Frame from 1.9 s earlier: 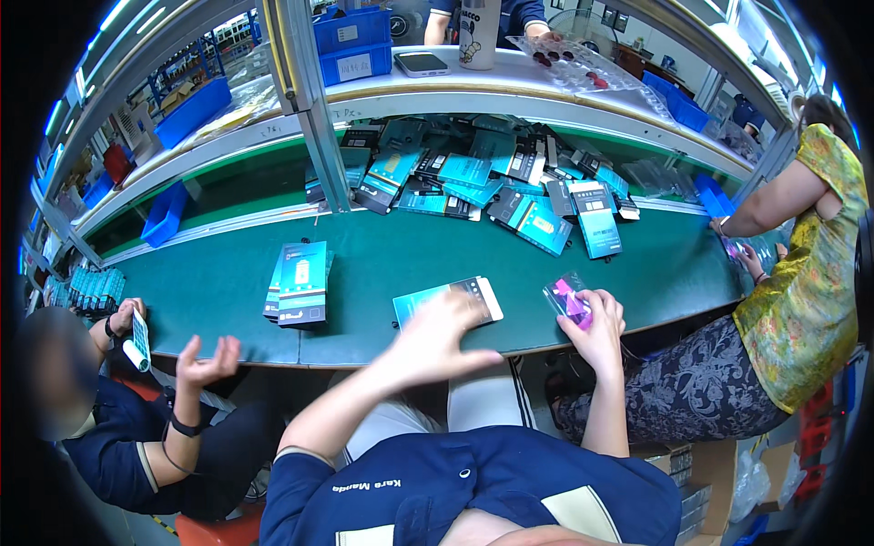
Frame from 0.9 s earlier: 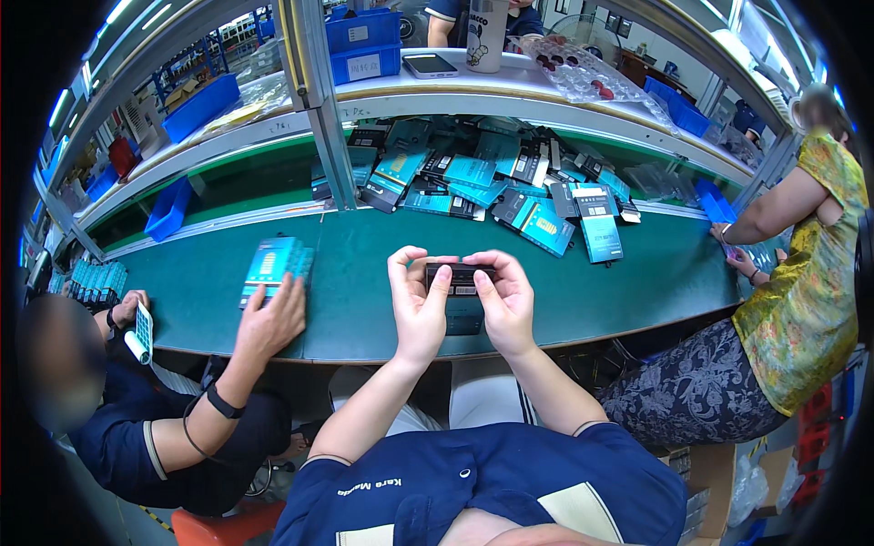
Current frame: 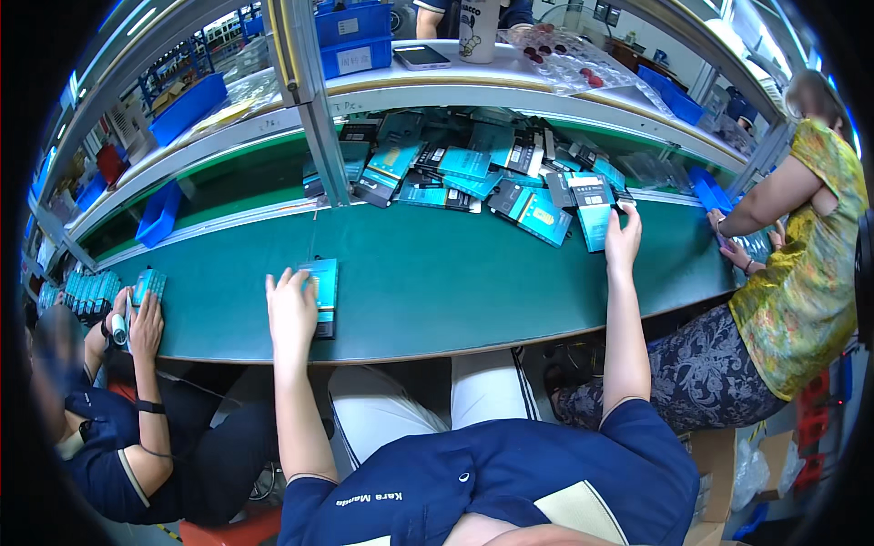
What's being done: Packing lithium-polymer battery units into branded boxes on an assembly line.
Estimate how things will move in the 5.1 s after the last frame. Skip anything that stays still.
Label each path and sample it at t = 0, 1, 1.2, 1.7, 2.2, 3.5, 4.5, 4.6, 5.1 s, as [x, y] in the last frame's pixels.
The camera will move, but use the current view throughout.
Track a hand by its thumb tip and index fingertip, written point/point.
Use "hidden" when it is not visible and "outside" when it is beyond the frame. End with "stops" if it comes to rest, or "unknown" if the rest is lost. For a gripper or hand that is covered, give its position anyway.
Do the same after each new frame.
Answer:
teal and black battery box: [595, 213] [468, 314] [471, 314] [474, 306] [473, 259] [318, 287] [279, 289] stops
teal and black battery box: [531, 212] [531, 212] [531, 212] [531, 212] [531, 212] [522, 208] [460, 298] [460, 302] [420, 286]
pink battery in clear tray: hidden [641, 250] [631, 242] [533, 312] hidden hidden hidden hidden hidden
left hand: [309, 287]/[305, 273] [474, 330]/[456, 279] [473, 345]/[454, 284] [480, 348]/[474, 287] [498, 305]/[453, 238] [320, 295]/[302, 268] [438, 330]/[432, 290] [435, 329]/[429, 293] [367, 270]/[358, 255]
right hand: [602, 215]/[612, 213] [596, 253]/[594, 254] [631, 253]/[636, 248] [543, 337]/[551, 317] [515, 282]/[500, 246] [514, 252]/[527, 229] [523, 273]/[524, 269] [523, 273]/[525, 269] [518, 276]/[521, 261]

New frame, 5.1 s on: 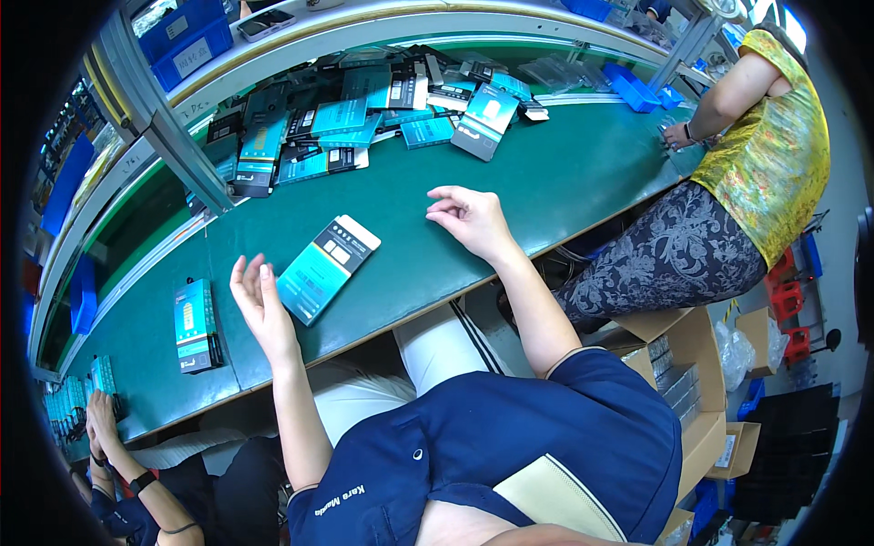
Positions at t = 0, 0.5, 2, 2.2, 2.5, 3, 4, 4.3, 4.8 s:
left hand: [265, 268]/[253, 256] [295, 270]/[289, 264] [298, 267]/[294, 276] [298, 266]/[295, 275] [299, 267]/[295, 275] [298, 267]/[295, 276] [298, 266]/[294, 275] stops
right hand: [433, 215]/[431, 198] [470, 182]/[464, 184] [502, 163]/[496, 153] [499, 164]/[495, 153] [495, 167]/[491, 156] [493, 167]/[485, 158] [496, 164]/[487, 152] [498, 160]/[490, 148] [522, 140]/[515, 150]

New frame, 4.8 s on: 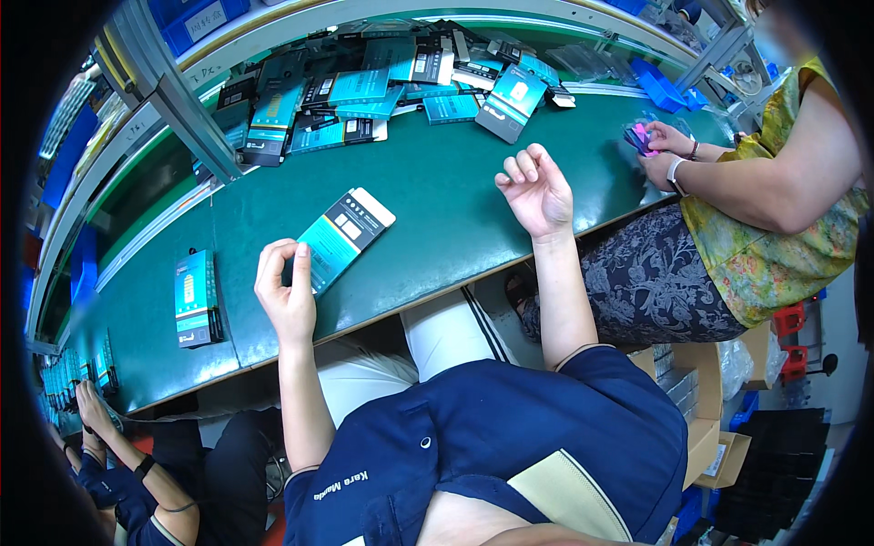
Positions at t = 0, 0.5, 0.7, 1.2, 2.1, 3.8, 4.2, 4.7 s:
left hand: [302, 248]/[302, 255] [417, 277]/[431, 246] [423, 308]/[441, 283] [430, 343]/[440, 322] [430, 338]/[433, 322] [412, 349]/[374, 355] stops
right hand: [548, 151]/[539, 160] [436, 256]/[447, 298] [440, 290]/[457, 328] [445, 316]/[471, 352] [442, 315]/[474, 351] [431, 313]/[442, 364] [429, 315]/[452, 364] [432, 313]/[437, 363]

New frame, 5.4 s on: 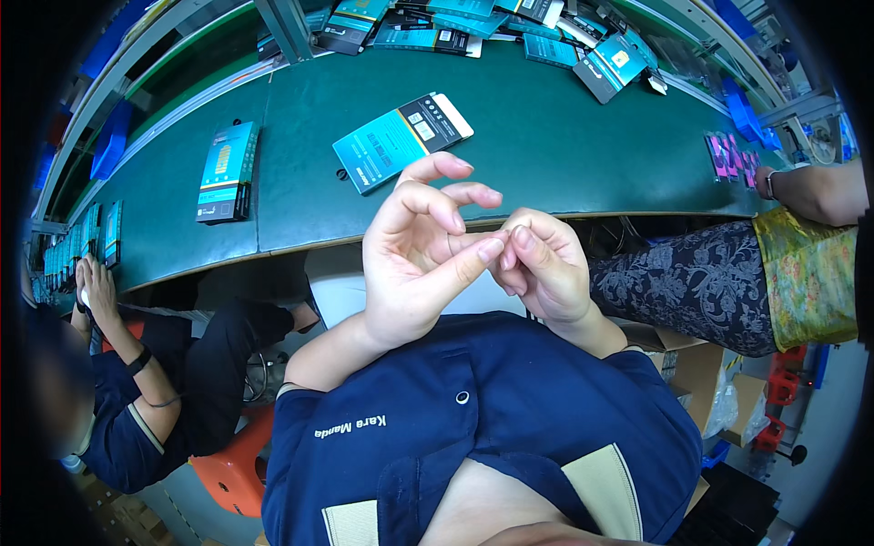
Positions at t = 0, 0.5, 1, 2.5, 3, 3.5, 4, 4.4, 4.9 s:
left hand: [491, 251]/[460, 229] [491, 248]/[458, 245] [497, 241]/[462, 249] [495, 239]/[454, 227] [484, 221]/[454, 209] [516, 224]/[496, 225] [509, 202]/[474, 202] [518, 202]/[493, 215] [511, 209]/[484, 216]
right hand: [526, 229]/[506, 266] [520, 225]/[495, 261] [523, 211]/[511, 312] [512, 205]/[531, 301] [539, 201]/[523, 291] [540, 204]/[521, 188] [541, 193]/[517, 165] [543, 192]/[525, 167] [544, 196]/[526, 173]

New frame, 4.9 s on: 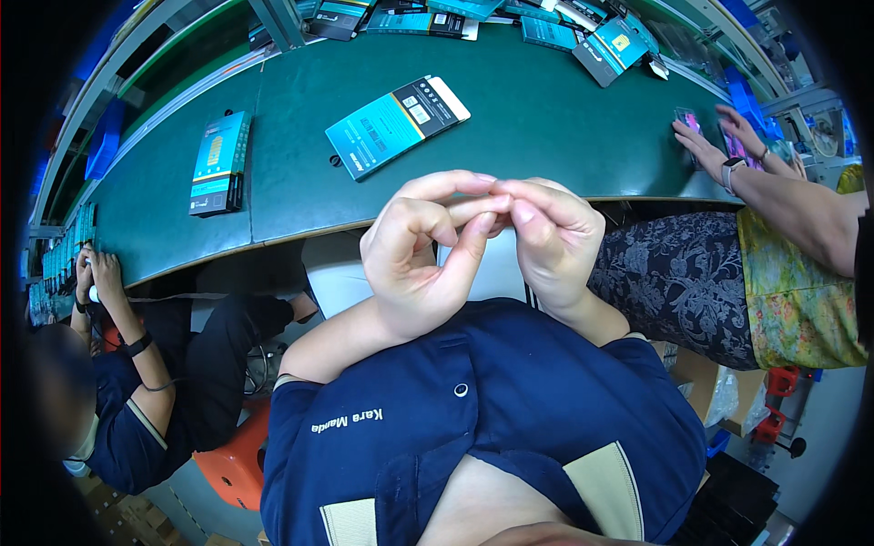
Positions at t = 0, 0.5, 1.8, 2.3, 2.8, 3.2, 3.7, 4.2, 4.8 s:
teal and black battery box: [396, 127] [396, 127] [411, 173] [430, 114] [393, 130] [322, 99] [187, 169] [138, 222] [138, 222]
teal and black battery box: hidden hidden hidden hidden hidden hidden [459, 46] [421, 152] [422, 164]
teal and black battery box: hidden hidden hidden hidden hidden hidden [432, 28] [455, 32] [455, 32]
pink battery in clear tray: [690, 127] [690, 127] [577, 142] hidden hidden hidden hidden hidden hidden
pink battery in clear tray: hidden hidden hidden hidden hidden hidden [668, 117] [650, 136] [543, 130]
left hand: [478, 219]/[446, 230] [483, 202]/[450, 215] [417, 202]/[420, 160] [477, 163]/[406, 81] [399, 101]/[374, 90] [316, 125]/[278, 90] [283, 119]/[255, 92] [435, 195]/[443, 133] [441, 205]/[431, 132]
right hand: [512, 209]/[495, 183] [510, 194]/[494, 174] [567, 168]/[586, 144] [498, 123]/[474, 91] [456, 97]/[451, 86] [398, 190]/[408, 170] [445, 113]/[443, 80] [618, 137]/[638, 122] [532, 163]/[551, 135]

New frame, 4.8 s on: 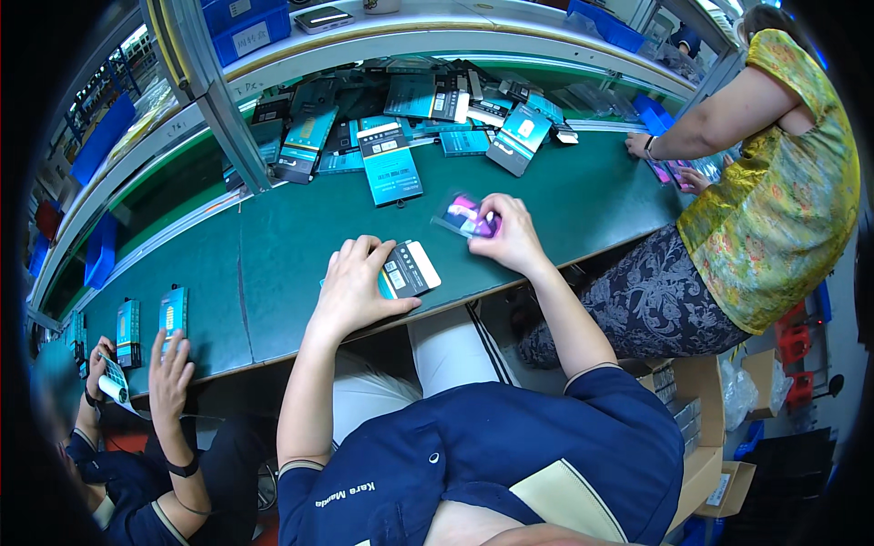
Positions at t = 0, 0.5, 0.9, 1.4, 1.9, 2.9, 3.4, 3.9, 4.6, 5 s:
teal and black battery box: [386, 276] [381, 236] [377, 242] [291, 255] [264, 283] [264, 283] [264, 283] hidden hidden hidden
teal and black battery box: [389, 162] [389, 162] [389, 162] [389, 162] [393, 263] [385, 249] [374, 266] [265, 277] stops
teal and black battery box: [361, 156] [361, 156] [361, 156] [361, 156] [361, 156] [361, 156] [361, 156] [358, 158] [374, 264] [384, 271]
pink battery in clear tray: hidden hidden hidden hidden hidden hidden hidden [577, 166] [500, 218] hidden
left hand: [408, 302]/[388, 245] [415, 251]/[359, 215] [353, 224]/[341, 222] [290, 260]/[257, 227] [407, 299]/[393, 246] [399, 260]/[345, 230] [345, 251]/[327, 250] [265, 279]/[240, 257] [405, 281]/[387, 228] [417, 294]/[394, 236]
right hand: [473, 250]/[481, 222] [414, 228]/[392, 211] [392, 216]/[391, 205] [376, 280]/[370, 251] [504, 192]/[510, 180] [400, 239]/[380, 226] [377, 264]/[395, 240] [370, 210]/[372, 170] [505, 232]/[518, 212] [442, 268]/[433, 240]

